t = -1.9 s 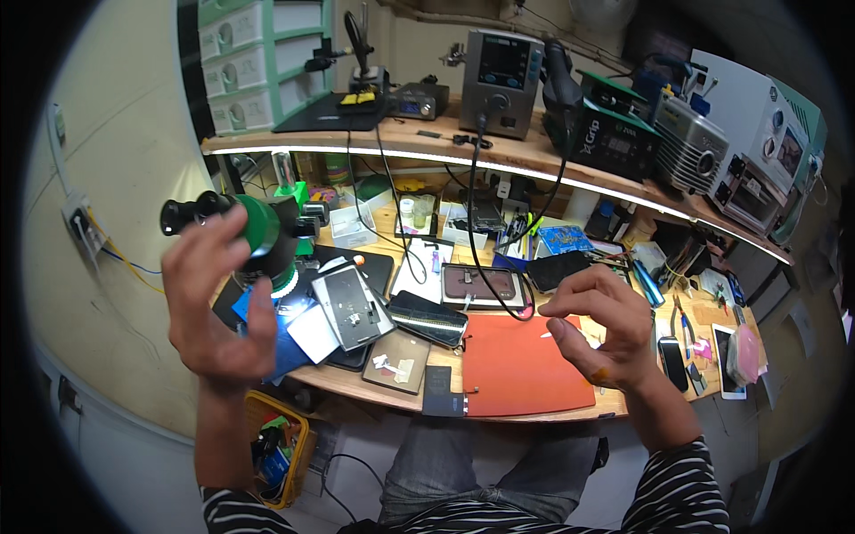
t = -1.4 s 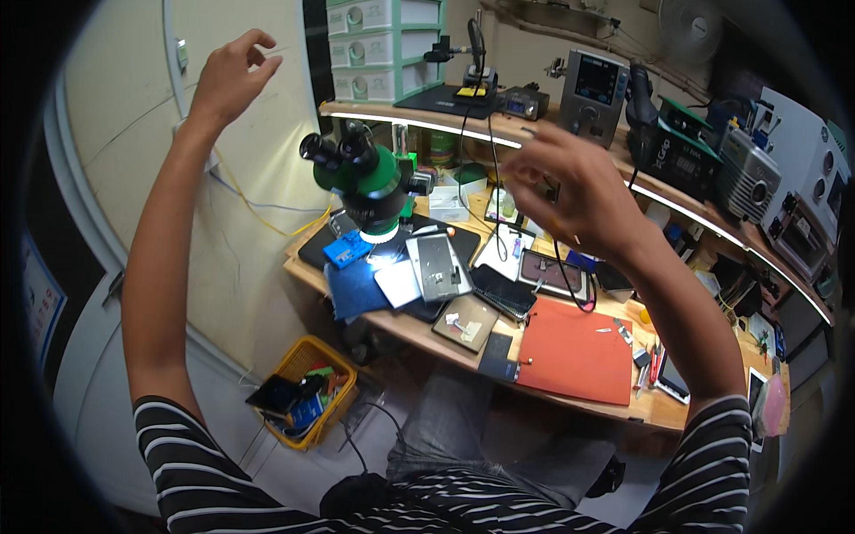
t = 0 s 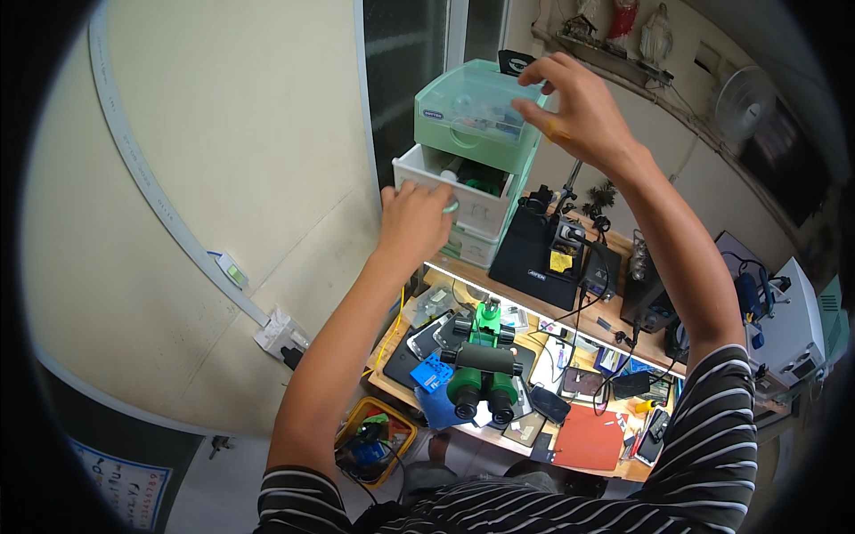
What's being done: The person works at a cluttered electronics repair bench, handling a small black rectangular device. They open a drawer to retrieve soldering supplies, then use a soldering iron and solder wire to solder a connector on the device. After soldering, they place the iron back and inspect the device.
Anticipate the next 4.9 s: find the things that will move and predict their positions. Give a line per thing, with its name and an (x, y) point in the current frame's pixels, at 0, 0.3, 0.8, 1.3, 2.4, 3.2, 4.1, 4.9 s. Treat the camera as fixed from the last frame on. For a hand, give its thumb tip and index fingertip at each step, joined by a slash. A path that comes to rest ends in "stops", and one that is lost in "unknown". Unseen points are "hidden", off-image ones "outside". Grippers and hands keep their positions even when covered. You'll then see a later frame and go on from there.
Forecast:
white plastic drawer with green handle: (452, 187) (428, 222) (420, 229) (425, 230) (456, 181) stops
white plastic drawer with green handle: (474, 234) (474, 234) (474, 234) (474, 234) (474, 234) (432, 248) (456, 213) (456, 213)
white plastic drawer with green handle: (470, 252) (470, 252) (470, 252) (470, 252) (470, 252) hidden (445, 253) (424, 287)
black phone screen frame: hidden (450, 206) (428, 195) (427, 192) hidden hidden hidden hidden
left hand: (444, 214)/(441, 198) (413, 287)/(404, 281) (412, 298)/(403, 288) (421, 308)/(406, 294) (457, 205)/(441, 167) (419, 304)/(411, 299) (441, 281)/(433, 274) (423, 342)/(411, 337)
right hand: (519, 103)/(528, 82) (508, 154)/(509, 145) (452, 232)/(440, 219) (455, 209)/(457, 191) (555, 63)/(563, 36) (561, 251)/(560, 247) (531, 282)/(533, 284) (443, 254)/(446, 243)

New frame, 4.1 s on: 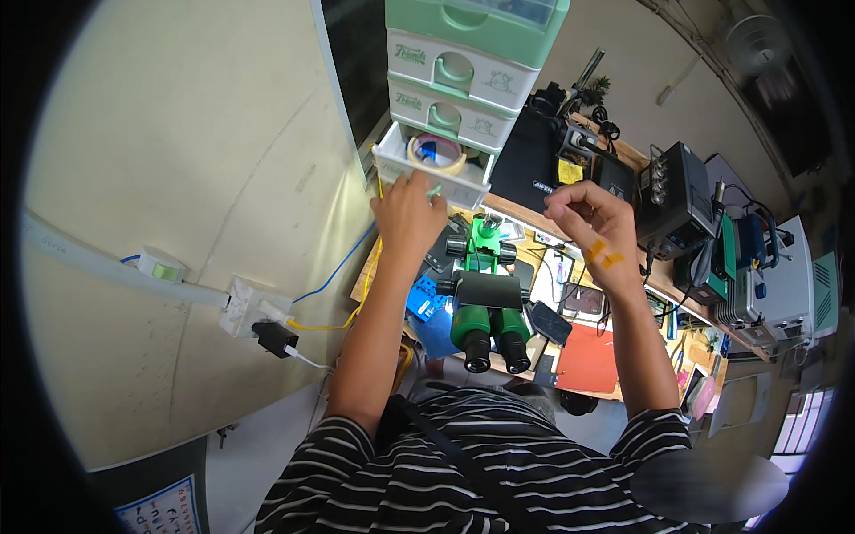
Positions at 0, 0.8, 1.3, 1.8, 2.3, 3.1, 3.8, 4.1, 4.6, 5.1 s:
white plastic drawer with green handle: (433, 163) (414, 211) stops
thin yellow tape ring: hidden hidden (423, 146) (423, 146) (424, 136) (422, 153) (411, 145) (416, 170) (376, 152) (351, 132)
white metal plate fixture: hidden (420, 169) (424, 167) (424, 167) (415, 148) (421, 170) hidden hidden hidden hidden
left hand: (430, 197)/(420, 189) (417, 276)/(403, 273) (416, 279)/(404, 275) (399, 289)/(394, 285) (383, 280)/(377, 277) (423, 207)/(403, 192) (401, 168)/(390, 150) (409, 188)/(400, 155) (367, 173)/(369, 145) (364, 180)/(373, 157)
right hand: (553, 207)/(552, 207) (433, 167)/(435, 152) (474, 179)/(479, 177) (478, 208)/(456, 198) (465, 210)/(419, 164) (432, 335)/(428, 287) (482, 381)/(484, 346) (476, 389)/(474, 354) (488, 394)/(492, 361) (524, 379)/(525, 352)

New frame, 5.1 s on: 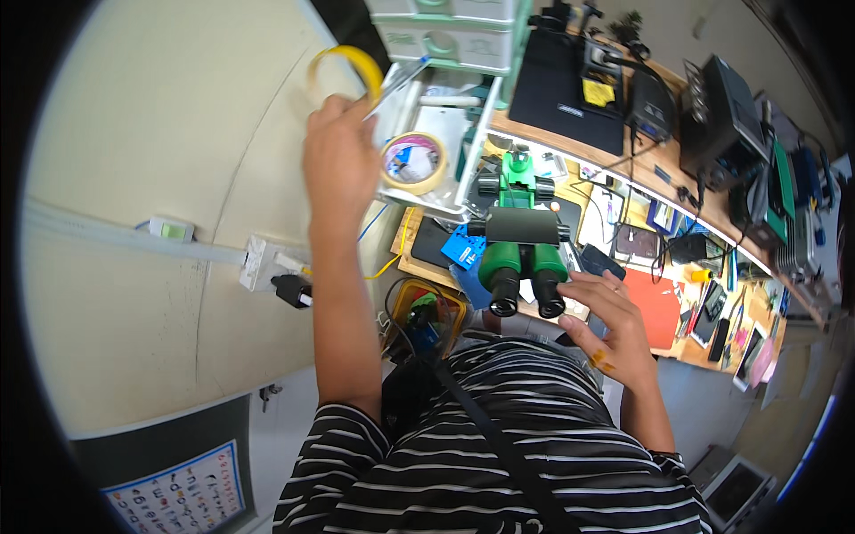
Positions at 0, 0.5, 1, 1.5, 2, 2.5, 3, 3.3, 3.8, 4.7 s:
white plastic drawer with green handle: (430, 140) (430, 140) (430, 140) (430, 140) (430, 140) (430, 140) (430, 140) (430, 140) (422, 142) (457, 88)
thin yellow tape ring: (345, 77) (440, 97) (427, 100) (427, 100) (427, 100) (427, 100) (427, 100) (427, 100) (427, 100) hidden
beige masking tape roll: (413, 162) (413, 162) (413, 162) (407, 166) (417, 150) (434, 151) (434, 151) (434, 151) (434, 151) hidden
white metal plate fixture: hidden (455, 108) (428, 117) (428, 117) (428, 117) (428, 117) (428, 117) (428, 117) (428, 117) hidden
clear pen with blue cap: (398, 83) (472, 90) (469, 89) (469, 89) (469, 89) hidden hidden hidden hidden hidden
left hand: (366, 121)/(373, 97) (439, 139)/(442, 97) (364, 128)/(362, 119) (398, 245)/(393, 234) (424, 245)/(409, 223) (433, 236)/(417, 215) (437, 233)/(424, 217) (440, 234)/(428, 217) (440, 231)/(428, 215) (494, 104)/(453, 72)
right hand: (561, 326)/(562, 294) (537, 306)/(538, 268) (550, 274)/(550, 241) (438, 188)/(432, 177) (438, 182)/(436, 176) (426, 192)/(417, 182) (463, 133)/(478, 125) (470, 201)/(481, 178) (448, 114)/(462, 100) outside

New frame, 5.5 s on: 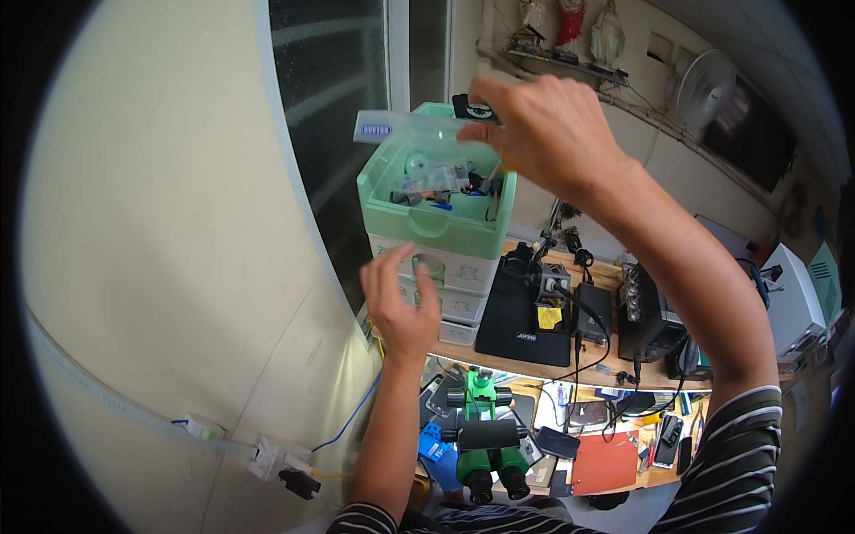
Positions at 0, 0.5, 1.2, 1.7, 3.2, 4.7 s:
white plastic drawer with green handle: (438, 266) (438, 266) (438, 266) (438, 266) (412, 303) (405, 349)
clear organizer lid: (421, 128) (416, 94) (414, 102) (431, 139) (408, 110) (448, 175)
black phone screen frame: hidden hidden hidden hidden (412, 276) (429, 297)
left hand: (422, 271)/(410, 248) (468, 232)/(474, 212) (460, 205)/(438, 171) (457, 206)/(455, 182) (434, 360)/(410, 354) (436, 444)/(407, 417)
right hand: (472, 130)/(495, 114) (495, 77)/(491, 68) (490, 91)/(480, 76) (486, 101)/(505, 105) (435, 135)/(414, 136) (490, 346)/(453, 305)

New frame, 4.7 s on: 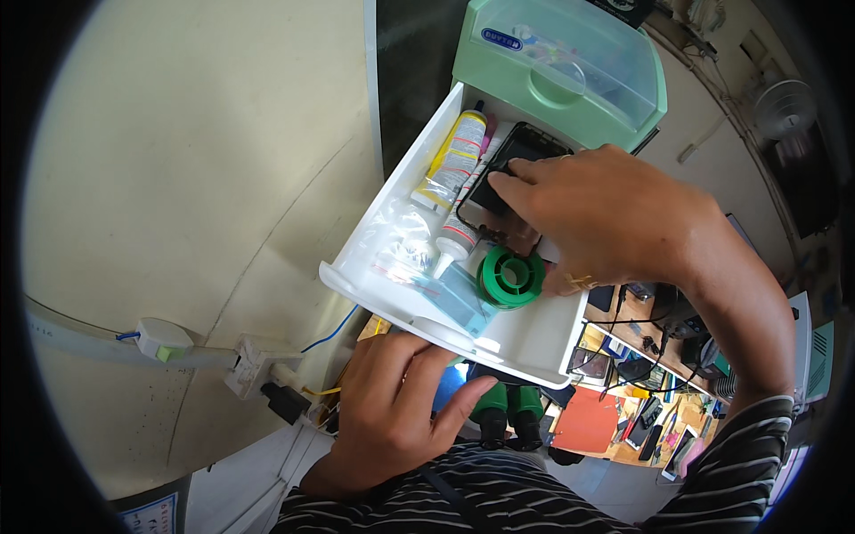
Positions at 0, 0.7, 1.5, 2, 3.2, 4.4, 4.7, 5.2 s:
white plastic drawer with green handle: (461, 247) (464, 247) (470, 249) (525, 199) hidden (518, 127) stops
black phone screen frame: (508, 184) (475, 181) (506, 161) (506, 161) hidden hidden hidden hidden
solder wire tube with green cap: hidden (536, 224) (566, 205) (692, 372) (529, 495) (488, 465) (477, 456) (575, 395)
black soldering iron: hidden hidden hidden hidden hidden (650, 267) (635, 156) (678, 235)
left hand: (475, 384)/(453, 345) (471, 378)/(444, 348) (486, 394)/(457, 342) (522, 308)/(489, 226) (532, 496)/(534, 492) (508, 460)/(507, 456) (490, 455)/(490, 455) (586, 395)/(585, 383)
right hand: (570, 269)/(533, 203) (547, 168)/(553, 157) (578, 216)/(575, 180) (728, 371)/(718, 354) (532, 501)/(539, 495) (663, 298)/(674, 266) (623, 176)/(635, 154) (692, 234)/(686, 222)

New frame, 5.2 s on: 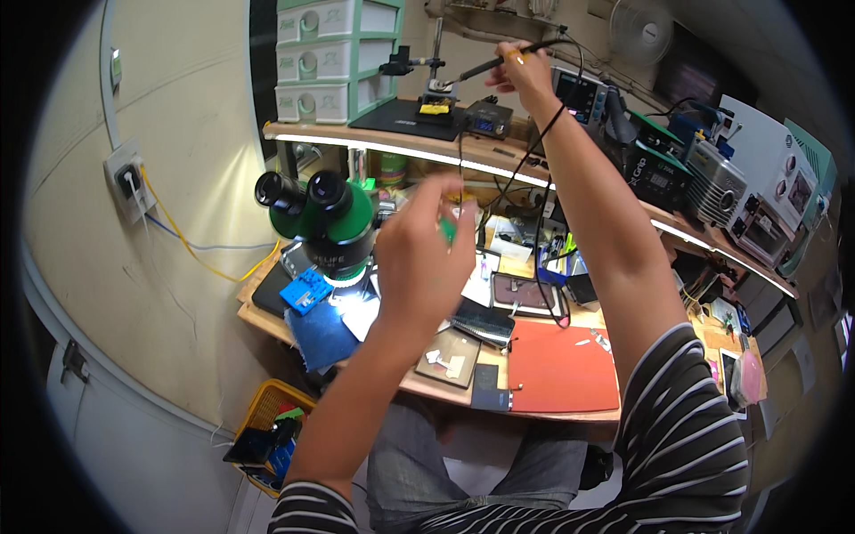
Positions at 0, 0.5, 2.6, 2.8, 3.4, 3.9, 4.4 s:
solder wire tube with green cap: (448, 230) hidden (408, 498) (369, 492) (477, 436) (488, 446) (466, 414)
black soldering iron: (492, 63) (456, 72) hidden (620, 455) (562, 397) (545, 411) (561, 392)
left hand: (465, 225)/(447, 200) (441, 126)/(437, 126) (457, 515)/(422, 507) (406, 496)/(381, 489) (493, 434)/(490, 436) (501, 442)/(502, 437) (479, 412)/(480, 406)
right hand: (495, 47)/(495, 54) (439, 77)/(442, 82) (780, 443)/(784, 409) (630, 463)/(626, 445) (544, 426)/(550, 410) (537, 437)/(543, 422) (573, 395)/(586, 392)

